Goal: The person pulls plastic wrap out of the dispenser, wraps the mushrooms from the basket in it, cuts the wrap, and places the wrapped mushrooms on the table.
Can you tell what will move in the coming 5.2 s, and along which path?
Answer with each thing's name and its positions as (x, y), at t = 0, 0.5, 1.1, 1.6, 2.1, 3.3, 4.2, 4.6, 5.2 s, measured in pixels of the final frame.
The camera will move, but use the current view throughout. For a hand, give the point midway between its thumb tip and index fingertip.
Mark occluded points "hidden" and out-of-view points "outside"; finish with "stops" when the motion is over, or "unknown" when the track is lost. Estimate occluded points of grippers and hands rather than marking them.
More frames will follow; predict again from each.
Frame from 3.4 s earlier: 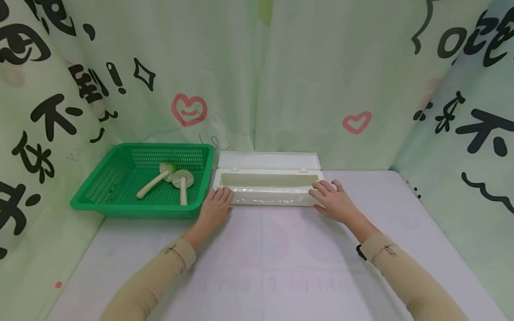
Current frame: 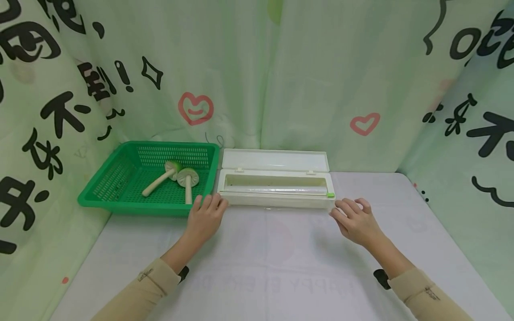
clear plastic wrap sheet: (278, 200) (278, 202) (277, 204) (277, 206) (278, 208) (279, 214) (280, 221) (278, 231) (277, 237)
left hand: (229, 202) (230, 205) (227, 208) (226, 211) (225, 213) (218, 221) (213, 232) (216, 253) (226, 272)
right hand: (338, 211) (340, 215) (343, 218) (346, 222) (349, 225) (360, 234) (367, 249) (354, 269) (338, 284)

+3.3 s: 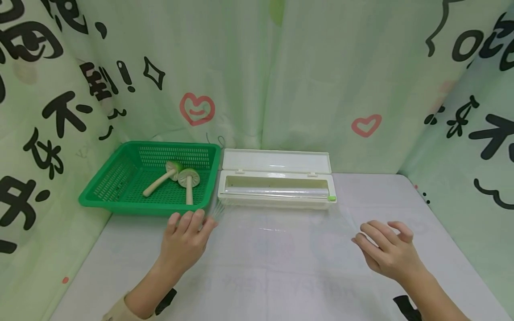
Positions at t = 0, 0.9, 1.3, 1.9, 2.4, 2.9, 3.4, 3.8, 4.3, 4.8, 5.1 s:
clear plastic wrap sheet: (280, 215) (281, 222) (279, 232) (278, 238) (277, 240) stops
left hand: (219, 221) (214, 233) (217, 254) (227, 273) (229, 278) (231, 277) (230, 270) (213, 211) (189, 152) (193, 161) (197, 164)
right hand: (362, 235) (370, 252) (356, 271) (340, 286) (332, 287) (328, 281) (331, 276) stops

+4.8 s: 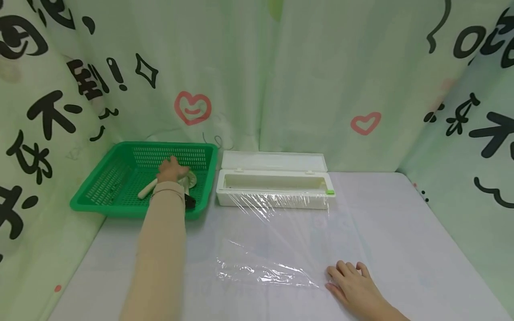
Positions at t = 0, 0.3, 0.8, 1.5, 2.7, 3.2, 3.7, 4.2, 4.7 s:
green-capped mushroom with white stem: (188, 182) (189, 180) (189, 181) (188, 163) (295, 237) (301, 257) (301, 257) (296, 261) (290, 260)
left hand: (190, 162) (193, 164) (196, 166) (196, 150) (307, 238) (316, 257) (316, 258) (304, 256) (267, 270)

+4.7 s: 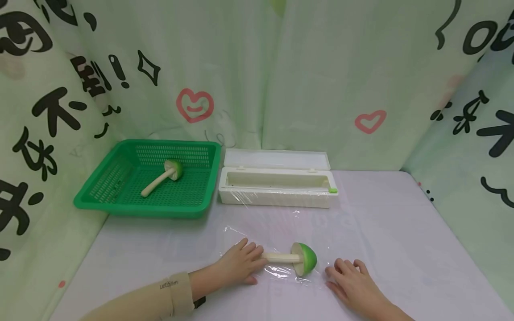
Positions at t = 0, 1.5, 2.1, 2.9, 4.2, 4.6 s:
green-capped mushroom with white stem: (291, 259) (287, 241) (284, 231) (284, 226) (285, 223) (282, 220)
clear plastic wrap sheet: (277, 239) (280, 226) (279, 219) (279, 216) stops
left hand: (268, 268) (250, 242) (250, 223) (257, 222) (274, 227) (273, 224)
right hand: (331, 276) (333, 249) (327, 223) (314, 220) (314, 218) (302, 219)

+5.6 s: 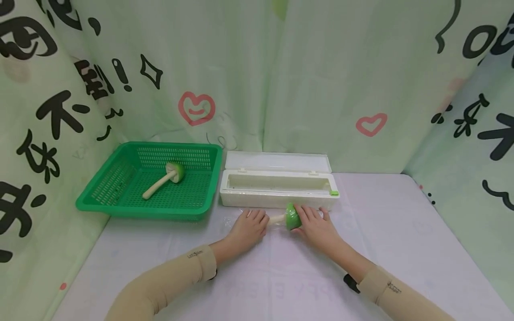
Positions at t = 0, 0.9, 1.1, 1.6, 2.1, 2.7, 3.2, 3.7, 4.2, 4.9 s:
green-capped mushroom with white stem: (284, 218) (292, 216) (293, 216) (293, 221) (295, 234) (295, 243) (295, 251) (296, 259) (295, 267) (287, 264)
clear plastic wrap sheet: (278, 212) (279, 210) (280, 210) (280, 214) (280, 221) (280, 225) (280, 230) (280, 233) stops
left hand: (271, 222) (275, 220) (275, 220) (273, 225) (277, 238) (276, 247) (277, 256) (278, 262) (276, 268) (273, 262)
right hand: (300, 217) (306, 214) (307, 213) (307, 219) (309, 230) (310, 239) (310, 248) (311, 254) (310, 264) (301, 262)

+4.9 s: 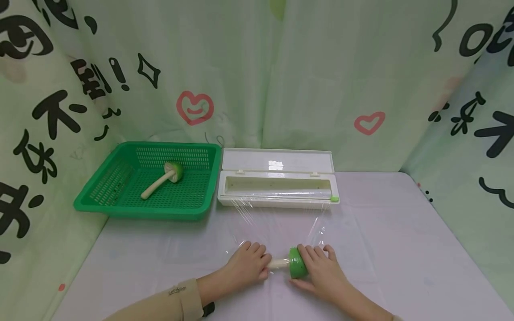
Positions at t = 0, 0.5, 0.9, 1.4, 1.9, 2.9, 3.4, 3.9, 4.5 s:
green-capped mushroom with white stem: (287, 263) (283, 257) (285, 247) (284, 236) (284, 231) (284, 217) (284, 214) stops
clear plastic wrap sheet: (279, 234) (279, 229) (279, 224) (279, 218) (279, 213) (279, 206) (280, 203) (280, 202) (288, 203)
left hand: (273, 261) (272, 253) (280, 246) (280, 236) (279, 230) (285, 215) (283, 208) (284, 210) (289, 198)
right hand: (300, 261) (297, 255) (297, 249) (296, 235) (296, 234) (298, 216) (303, 212) (302, 211) (325, 192)

